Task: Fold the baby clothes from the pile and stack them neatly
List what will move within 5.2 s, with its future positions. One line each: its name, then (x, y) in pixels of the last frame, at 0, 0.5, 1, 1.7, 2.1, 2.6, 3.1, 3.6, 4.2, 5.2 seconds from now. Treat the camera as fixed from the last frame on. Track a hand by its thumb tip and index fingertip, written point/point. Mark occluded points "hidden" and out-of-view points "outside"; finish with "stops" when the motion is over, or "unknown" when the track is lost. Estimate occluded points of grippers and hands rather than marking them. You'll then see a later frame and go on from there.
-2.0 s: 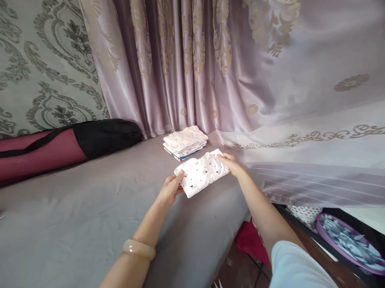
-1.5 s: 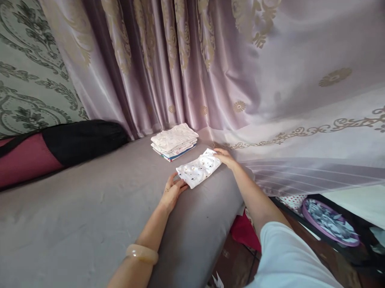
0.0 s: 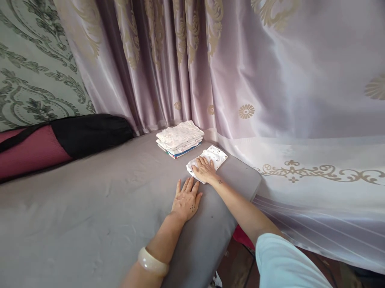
white baby shirt with blue trim: hidden outside outside outside outside outside outside (28, 226) (59, 210) (74, 234)
left hand: (200, 193)/(199, 183) (182, 204)/(182, 192) (85, 226)/(93, 214) outside unknown
right hand: (193, 166)/(196, 159) (195, 163)/(196, 159) (165, 173)/(159, 165) (65, 239)/(50, 237) (66, 242)/(53, 241) (64, 233)/(57, 230) (38, 231)/(51, 203) (57, 204)/(68, 207) (104, 164)/(87, 164) (95, 194)/(97, 186)

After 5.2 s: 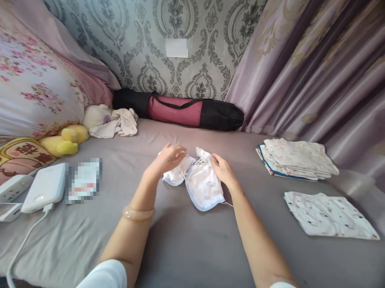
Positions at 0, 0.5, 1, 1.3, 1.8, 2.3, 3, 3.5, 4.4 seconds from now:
white baby shirt with blue trim: (197, 178) (211, 163) (211, 174) (212, 175) (206, 175) (212, 172) (242, 135) (237, 166) (227, 159)
left hand: (184, 156)/(184, 153) (183, 153)/(184, 150) (192, 179)/(188, 181) (193, 162)/(193, 166) (186, 169)/(190, 161) (191, 153)/(182, 159) (201, 101)/(185, 114) (206, 120)/(192, 129) (196, 111)/(195, 115)
right hand: (211, 161)/(210, 155) (245, 150)/(243, 139) (250, 177)/(250, 179) (237, 164)/(233, 164) (226, 169)/(226, 169) (239, 156)/(237, 158) (283, 108)/(274, 109) (277, 119)/(268, 122) (277, 124)/(268, 123)

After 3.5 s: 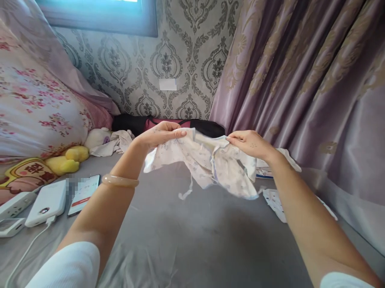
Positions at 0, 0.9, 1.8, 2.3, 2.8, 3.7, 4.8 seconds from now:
white baby shirt with blue trim: (208, 160) (202, 157) (196, 183) (195, 179) (196, 184) (196, 183) (196, 177)
left hand: (187, 133)/(179, 140) (181, 128)/(181, 131) (182, 156)/(175, 161) (181, 156)/(179, 158) (192, 165)/(193, 167) (193, 166)/(195, 169) (191, 176)/(192, 179)
right hand: (232, 131)/(230, 134) (231, 133)/(230, 134) (211, 157)/(214, 160) (211, 157)/(211, 158) (201, 165)/(197, 165) (202, 166)/(197, 166) (200, 177)/(199, 178)

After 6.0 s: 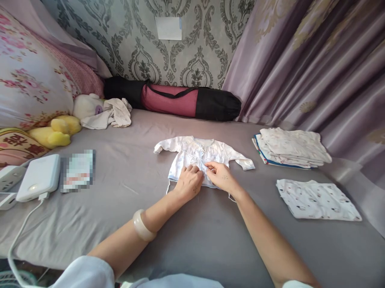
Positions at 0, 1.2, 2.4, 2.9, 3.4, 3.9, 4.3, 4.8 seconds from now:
left hand: (202, 177)/(201, 179) (173, 160)/(171, 164) (180, 179)/(181, 167) (177, 181)/(178, 172) (176, 182)/(180, 178) (179, 166)/(184, 165) (179, 171)/(182, 160) (171, 176)/(163, 180)
right hand: (207, 171)/(203, 166) (193, 167)/(192, 156) (227, 180)/(227, 185) (229, 175)/(230, 182) (214, 186)/(209, 183) (207, 176)/(204, 178) (189, 176)/(189, 163) (180, 182)/(179, 172)

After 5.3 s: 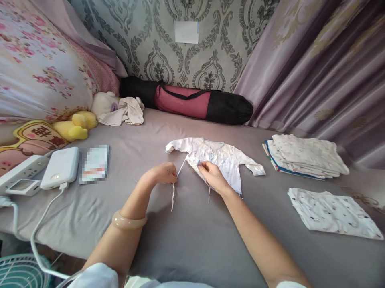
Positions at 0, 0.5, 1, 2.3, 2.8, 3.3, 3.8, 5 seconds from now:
left hand: (174, 182)/(171, 184) (165, 155)/(163, 155) (201, 161)/(202, 161) (183, 149)/(181, 154) (189, 153)/(187, 159) (214, 147)/(216, 148) (209, 145)/(208, 141) (205, 151)/(207, 148)
right hand: (198, 166)/(196, 167) (187, 179)/(187, 175) (211, 181)/(205, 179) (259, 164)/(257, 162) (256, 164)/(256, 163) (251, 155)/(255, 150) (228, 159)/(219, 153) (235, 147)/(229, 143)

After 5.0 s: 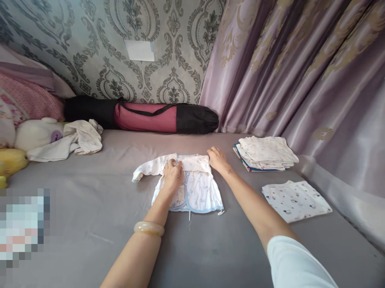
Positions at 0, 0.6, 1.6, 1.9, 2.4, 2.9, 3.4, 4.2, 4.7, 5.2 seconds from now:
left hand: (180, 168)/(181, 163) (187, 173)/(189, 166) (145, 180)/(140, 174) (140, 175)/(138, 176) (132, 175)/(137, 172) (140, 155)/(140, 151) (157, 154)/(160, 143) (172, 165)/(168, 163) (174, 169)/(168, 172) (171, 173)/(167, 177)
right hand: (208, 157)/(203, 153) (197, 166)/(198, 157) (176, 171)/(179, 161) (186, 162)/(191, 153) (199, 163)/(203, 157) unknown

